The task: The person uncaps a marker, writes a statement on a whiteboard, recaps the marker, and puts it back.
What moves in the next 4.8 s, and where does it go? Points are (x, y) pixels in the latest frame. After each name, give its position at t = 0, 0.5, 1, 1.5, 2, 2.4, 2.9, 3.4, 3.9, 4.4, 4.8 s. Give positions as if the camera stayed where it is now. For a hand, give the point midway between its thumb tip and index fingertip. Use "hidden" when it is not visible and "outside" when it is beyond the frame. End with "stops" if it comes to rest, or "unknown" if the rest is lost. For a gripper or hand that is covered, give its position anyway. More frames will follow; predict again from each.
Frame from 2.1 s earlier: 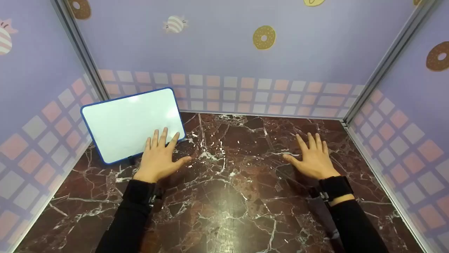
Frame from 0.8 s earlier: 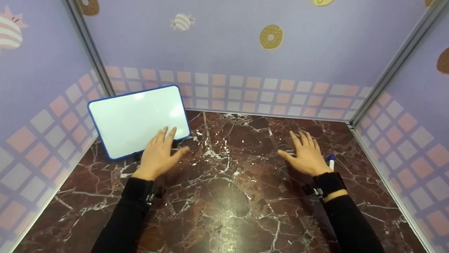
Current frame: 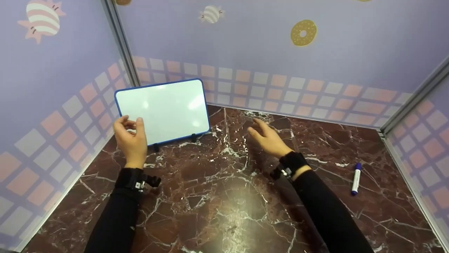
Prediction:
blue-framed whiteboard: (164, 112) (164, 113) (163, 113) (170, 117) (192, 122) (204, 123) (218, 124) (235, 126) (259, 134) (270, 144) (269, 146)
left hand: (133, 115) (129, 115) (138, 119) (146, 122) (166, 124) (176, 124) (189, 124) (205, 125) (228, 132) (238, 141) (237, 144)
right hand: (248, 120) (230, 115) (229, 116) (228, 118) (234, 120) (236, 121) (243, 125) (258, 128) (282, 137) (294, 146) (293, 149)

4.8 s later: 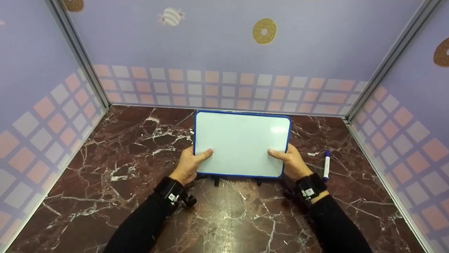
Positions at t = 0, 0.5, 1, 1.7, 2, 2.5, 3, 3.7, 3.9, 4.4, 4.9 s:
white marker with blue end: (327, 167) (327, 167) (327, 167) (327, 167) (327, 167) (327, 167) (326, 163) (305, 136) (294, 139) (262, 152) (248, 163)
blue marker cap: (328, 153) (328, 153) (328, 153) (328, 153) (328, 153) (328, 153) (322, 153) (302, 122) (290, 125) (254, 139) (238, 151)
left hand: (211, 145) (210, 148) (211, 148) (204, 142) (195, 137) (187, 134) (179, 129) (184, 124) (194, 127) (219, 135) (231, 144)
right hand: (265, 144) (264, 146) (265, 146) (275, 142) (296, 136) (321, 148) (322, 165) (302, 139) (291, 142) (261, 155) (250, 166)

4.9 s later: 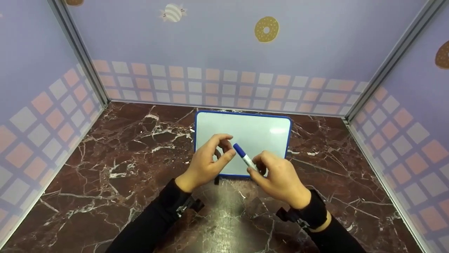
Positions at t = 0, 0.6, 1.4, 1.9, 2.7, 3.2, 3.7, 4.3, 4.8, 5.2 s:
white marker with blue end: (249, 162) (248, 168) (248, 167) (249, 170) (273, 149) stops
blue marker cap: (239, 150) (231, 157) (236, 165) (238, 169) (187, 131) (180, 127) (173, 131) (163, 141) (161, 145) (160, 147)
left hand: (231, 143) (236, 158) (230, 162) (230, 165) (180, 130) (183, 126) (172, 130) (161, 142) (159, 147) (159, 149)
right hand: (250, 165) (248, 167) (244, 166) (246, 171) (273, 152) stops

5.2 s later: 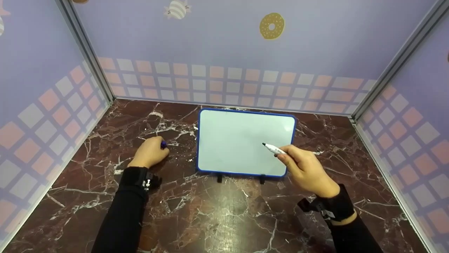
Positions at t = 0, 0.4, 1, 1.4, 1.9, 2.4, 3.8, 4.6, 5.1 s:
white marker with blue end: (276, 150) (275, 150) (274, 150) (272, 152) (268, 154) (259, 161) (259, 162) (263, 160) (270, 166)
left hand: (163, 146) (160, 134) (177, 116) (203, 125) (235, 143) (249, 158) (244, 156) (245, 154) (251, 162)
right hand: (276, 154) (275, 154) (274, 154) (272, 155) (267, 158) (260, 164) stops

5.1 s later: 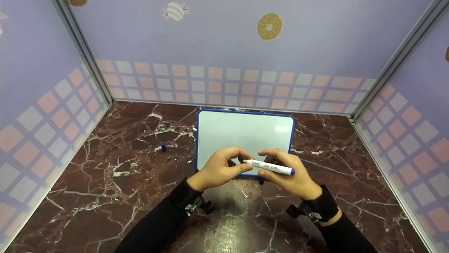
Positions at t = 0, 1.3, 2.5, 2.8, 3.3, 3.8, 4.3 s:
white marker with blue end: (269, 167) (274, 166) (276, 164) (276, 164) (275, 164) (273, 163) (251, 160)
left hand: (250, 162) (245, 158) (196, 121) (199, 125) (203, 127) stops
right hand: (258, 162) (262, 165) (264, 162) (264, 162) (263, 162) (261, 161) (239, 157)

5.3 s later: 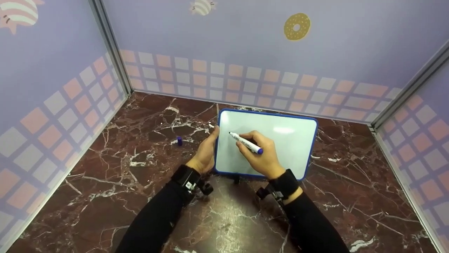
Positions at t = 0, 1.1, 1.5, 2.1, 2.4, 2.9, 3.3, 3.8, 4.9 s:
white marker with blue end: (246, 143) (244, 141) (243, 141) (244, 144) (243, 145) (243, 147) (243, 148) (242, 151) (241, 154)
right hand: (237, 138) (234, 136) (234, 136) (234, 139) (233, 140) (233, 142) (233, 145) (232, 147) (232, 151)

